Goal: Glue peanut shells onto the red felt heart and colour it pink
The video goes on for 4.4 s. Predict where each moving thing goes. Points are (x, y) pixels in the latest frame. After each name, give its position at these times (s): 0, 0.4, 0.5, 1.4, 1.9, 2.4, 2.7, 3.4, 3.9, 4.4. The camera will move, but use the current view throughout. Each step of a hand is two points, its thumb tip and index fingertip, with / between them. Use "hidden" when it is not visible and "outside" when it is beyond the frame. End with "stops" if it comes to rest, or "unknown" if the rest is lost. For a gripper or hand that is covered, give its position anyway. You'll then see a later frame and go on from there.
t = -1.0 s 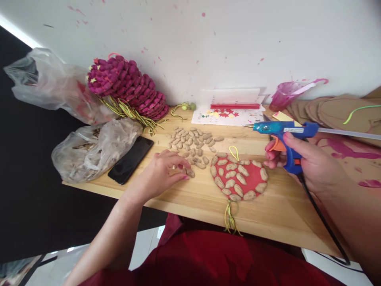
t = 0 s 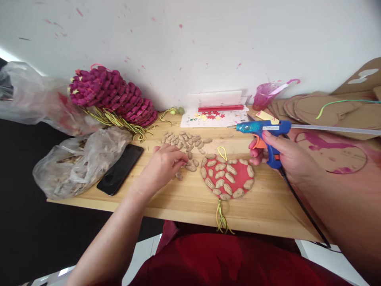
left hand: (183, 161)/(186, 164) (184, 160)/(185, 163) (189, 159)/(189, 162) (243, 168)/(243, 171) unknown

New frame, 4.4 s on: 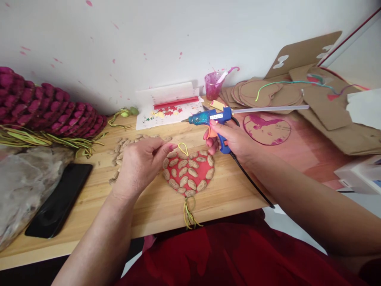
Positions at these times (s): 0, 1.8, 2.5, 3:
left hand: (171, 145)/(168, 154) (198, 158)/(200, 159) (165, 146)/(169, 147) (124, 132)/(128, 141)

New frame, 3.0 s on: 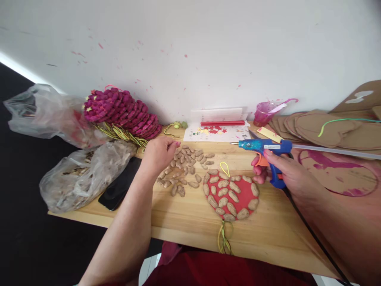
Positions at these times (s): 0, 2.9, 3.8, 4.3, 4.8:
left hand: (178, 142)/(177, 149) (162, 161)/(163, 164) (160, 168)/(168, 164) (162, 166)/(165, 166) (164, 166)/(165, 167)

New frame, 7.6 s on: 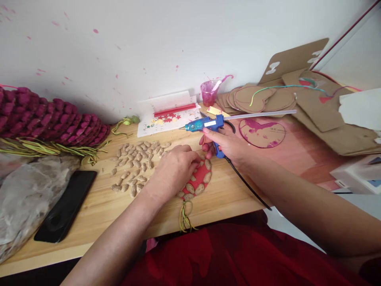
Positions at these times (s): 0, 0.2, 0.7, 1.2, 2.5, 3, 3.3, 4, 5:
left hand: (195, 162)/(200, 163) (195, 162)/(201, 162) (191, 157)/(194, 159) (195, 162)/(200, 163) (195, 161)/(200, 161) (196, 163)/(199, 163) (195, 162)/(199, 163) (110, 172)/(114, 172) (161, 151)/(165, 152)

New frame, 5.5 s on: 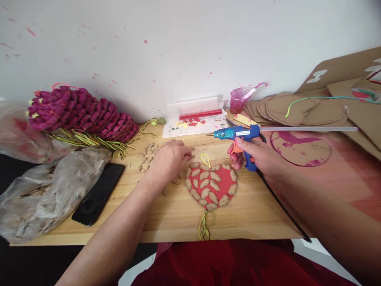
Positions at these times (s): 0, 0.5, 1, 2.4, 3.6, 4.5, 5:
blue hot glue gun: (242, 136) (241, 136) (241, 136) (242, 136) (261, 127) (253, 143) (252, 143)
left hand: (186, 155)/(188, 157) (220, 171)/(224, 173) (211, 162)/(214, 164) (219, 170)/(225, 171) (200, 142)/(197, 142) (200, 144)/(199, 143) (201, 144)/(199, 143)
right hand: (232, 137)/(231, 149) (231, 136)/(232, 153) (230, 136)/(233, 152) (231, 137)/(232, 152) (257, 130)/(243, 147) (244, 151)/(242, 168) (244, 151)/(242, 167)

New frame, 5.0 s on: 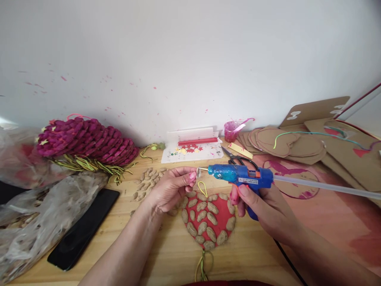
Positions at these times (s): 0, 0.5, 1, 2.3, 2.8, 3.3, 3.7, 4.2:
blue hot glue gun: (245, 178) (246, 178) (246, 177) (243, 183) stops
right hand: (238, 186)/(238, 202) (238, 184)/(235, 199) (238, 184)/(236, 199) (235, 192)/(236, 207) stops

